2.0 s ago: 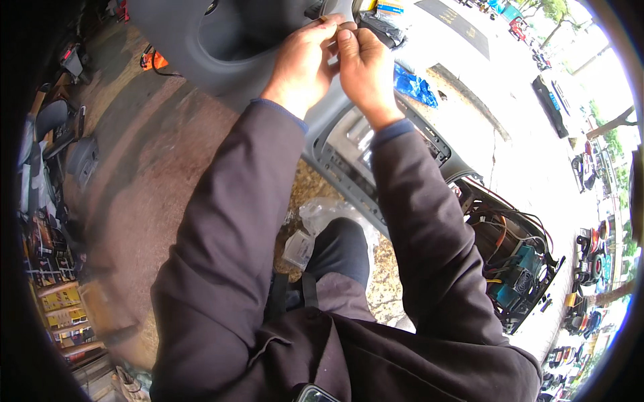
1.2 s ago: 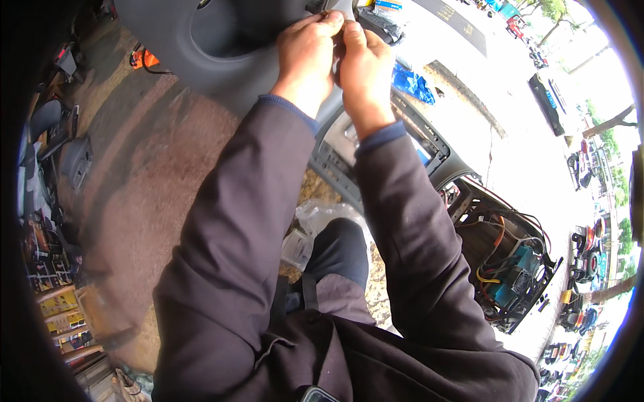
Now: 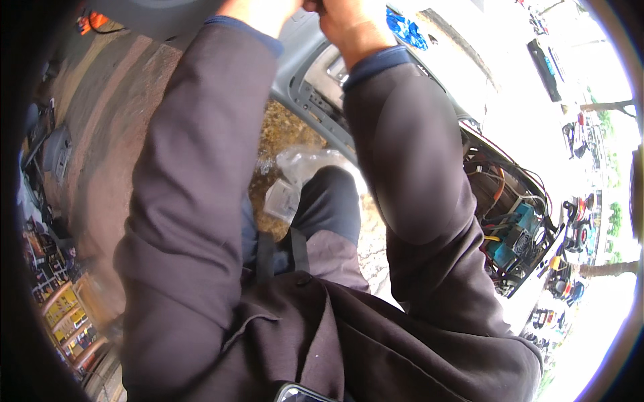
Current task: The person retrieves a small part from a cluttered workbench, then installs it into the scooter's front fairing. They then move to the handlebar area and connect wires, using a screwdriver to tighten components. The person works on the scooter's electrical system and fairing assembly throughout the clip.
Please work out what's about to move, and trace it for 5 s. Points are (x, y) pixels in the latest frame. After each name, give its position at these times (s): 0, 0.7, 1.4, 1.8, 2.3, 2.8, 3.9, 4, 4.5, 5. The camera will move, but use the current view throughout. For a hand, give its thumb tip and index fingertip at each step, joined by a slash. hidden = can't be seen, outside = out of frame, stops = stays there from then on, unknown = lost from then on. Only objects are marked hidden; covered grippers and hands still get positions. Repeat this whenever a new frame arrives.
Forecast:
black smartphone: (302, 395) (302, 395) (302, 395) (302, 395) (302, 395) (302, 395) (302, 395) (292, 382) (248, 313) (245, 207)
cigarette: hidden (349, 74) (326, 142) (327, 140) (327, 142) (330, 144) (315, 147) (312, 150) (300, 170) (280, 140)
left hand: outside (353, 66)/(357, 73) (348, 146)/(339, 151) (350, 144)/(343, 148) (349, 145)/(344, 150) (354, 144)/(348, 151) (333, 149)/(329, 153) (330, 152)/(326, 156) (304, 149)/(309, 158) (276, 125)/(291, 136)
right hand: outside (348, 177)/(345, 183) (378, 187)/(381, 186) (374, 178)/(381, 174) (363, 146)/(368, 155) (422, 132)/(410, 143) (327, 251)/(306, 245) (334, 312)/(313, 303) (295, 232)/(296, 247) (302, 190)/(295, 208)

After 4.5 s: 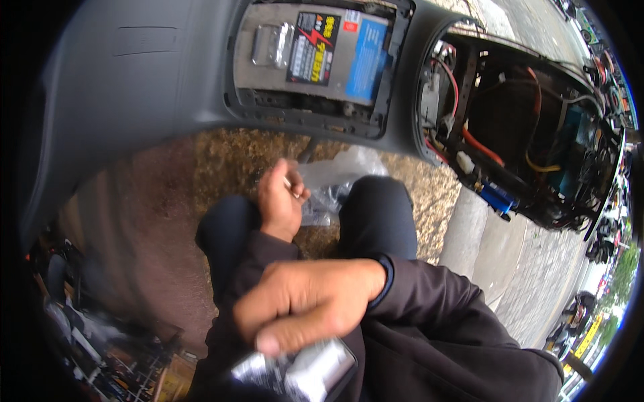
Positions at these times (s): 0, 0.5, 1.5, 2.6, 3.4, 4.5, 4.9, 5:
black smartphone: (297, 370) (252, 257) (278, 339) hidden hidden hidden hidden hidden
cigarette: (290, 187) (245, 176) hidden outside hidden hidden hidden hidden
left hand: (282, 162)/(292, 167) (231, 162)/(254, 164) (286, 332)/(313, 334) outside unknown
right hand: (261, 352)/(286, 342) (293, 223)/(299, 243) outside/(339, 350) outside outside outside unknown

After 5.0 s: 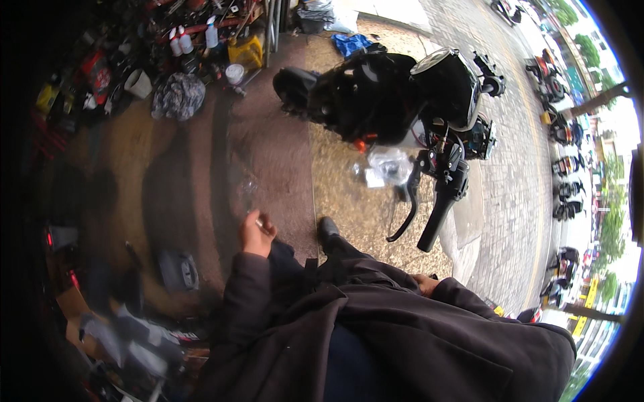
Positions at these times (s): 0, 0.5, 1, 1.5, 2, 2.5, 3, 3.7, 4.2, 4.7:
cigarette: (260, 223) (230, 207) hidden hidden hidden hidden hidden hidden hidden hidden
red cable: hidden hidden hidden (408, 114) (408, 114) (412, 122) (414, 120) (428, 129) stops
left hand: (254, 210)/(259, 215) (228, 192)/(231, 196) (239, 176)/(242, 181) (347, 120)/(351, 127) (394, 108)/(397, 113) (401, 112)/(407, 106) (409, 107)/(410, 102) (421, 107)/(418, 99) (421, 106)/(420, 98) (426, 108)/(424, 97)
right hand: (403, 295)/(397, 280) (360, 299)/(362, 289) (360, 243)/(361, 240) (358, 205)/(357, 205) (399, 147)/(396, 144) (410, 140)/(411, 136) (422, 135)/(423, 132) (433, 131)/(436, 131) (433, 129)/(436, 130) (429, 121)/(435, 126)

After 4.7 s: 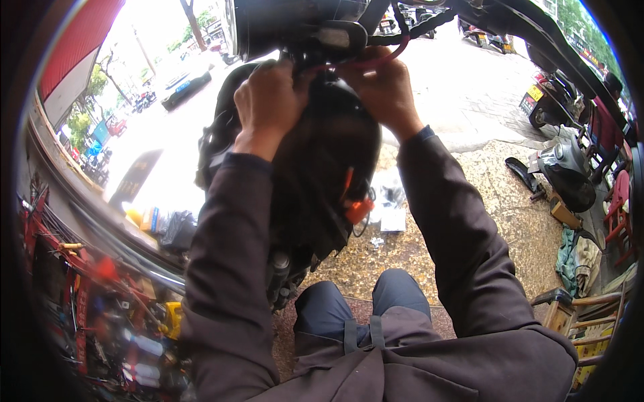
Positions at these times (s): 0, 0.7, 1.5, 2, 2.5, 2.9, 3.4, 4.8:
red cable: (354, 65) (358, 62) (335, 75) (341, 69) (340, 67) (343, 66) (349, 72) (355, 62)
left hand: (312, 72)/(292, 75) (322, 73)/(294, 79) (255, 102)/(254, 96) (270, 119)/(270, 110) (274, 121)/(272, 113) (279, 127)/(278, 118) (304, 107)/(278, 112) (314, 99)/(286, 110)
right hand: (336, 67)/(347, 62) (331, 68)/(336, 55) (334, 76)/(343, 72) (330, 73)/(341, 68) (335, 73)/(336, 68) (335, 70)/(333, 63) (346, 100)/(355, 93) (338, 70)/(346, 69)

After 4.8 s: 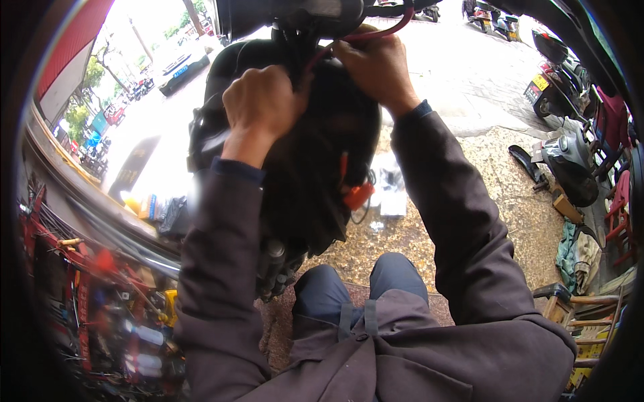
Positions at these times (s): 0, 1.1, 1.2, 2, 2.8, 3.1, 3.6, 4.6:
red cable: (352, 38) (340, 37) (341, 37) (353, 44) (350, 35) (347, 28) (345, 27) (373, 31)
left hand: (308, 79)/(278, 91) (295, 80)/(271, 88) (295, 80)/(271, 88) (300, 79)/(278, 88) (308, 77)/(283, 88) (309, 76)/(284, 86) (303, 75)/(276, 82) (311, 42)/(302, 41)
right hand: (334, 47)/(342, 46) (333, 45)/(337, 45) (333, 45)/(337, 46) (351, 52)/(345, 49) (332, 36)/(340, 33) (325, 36)/(339, 38) (313, 37)/(330, 29) (345, 37)/(348, 28)

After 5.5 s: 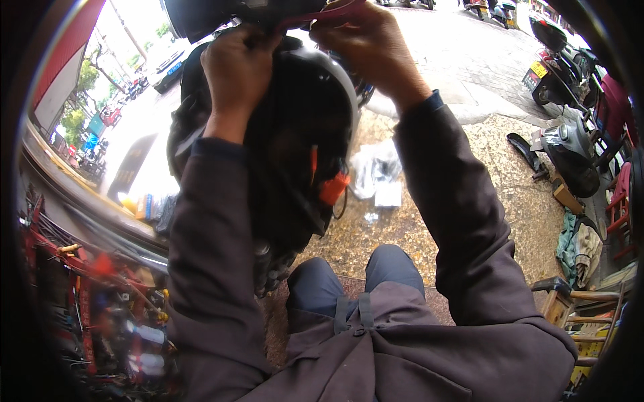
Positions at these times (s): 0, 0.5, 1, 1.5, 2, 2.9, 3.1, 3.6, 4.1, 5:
cigarette: hidden hidden hidden (203, 209) (281, 236) (367, 259) stops
red cable: (324, 15) (321, 21) (323, 24) (296, 43) (290, 44) (290, 44) (290, 44) (316, 46) (307, 50) (334, 40)
scooter handlebar with round headlight: (231, 12) (231, 12) (231, 12) (231, 12) (231, 12) (231, 12) (231, 12) outside (306, 1) (338, 13)
left hand: (276, 37)/(267, 33) (280, 35)/(273, 32) (267, 34)/(260, 31) (217, 179)/(222, 168) (353, 276)/(353, 261) (225, 95)/(219, 79) (241, 81)/(231, 66) (291, 95)/(270, 66) (243, 79)/(234, 58) (271, 60)/(268, 55)
right hand: (315, 31)/(315, 13) (301, 36)/(303, 25) (296, 30)/(305, 31) (310, 44)/(327, 44) (355, 269)/(355, 263) (585, 143)/(580, 135) unknown

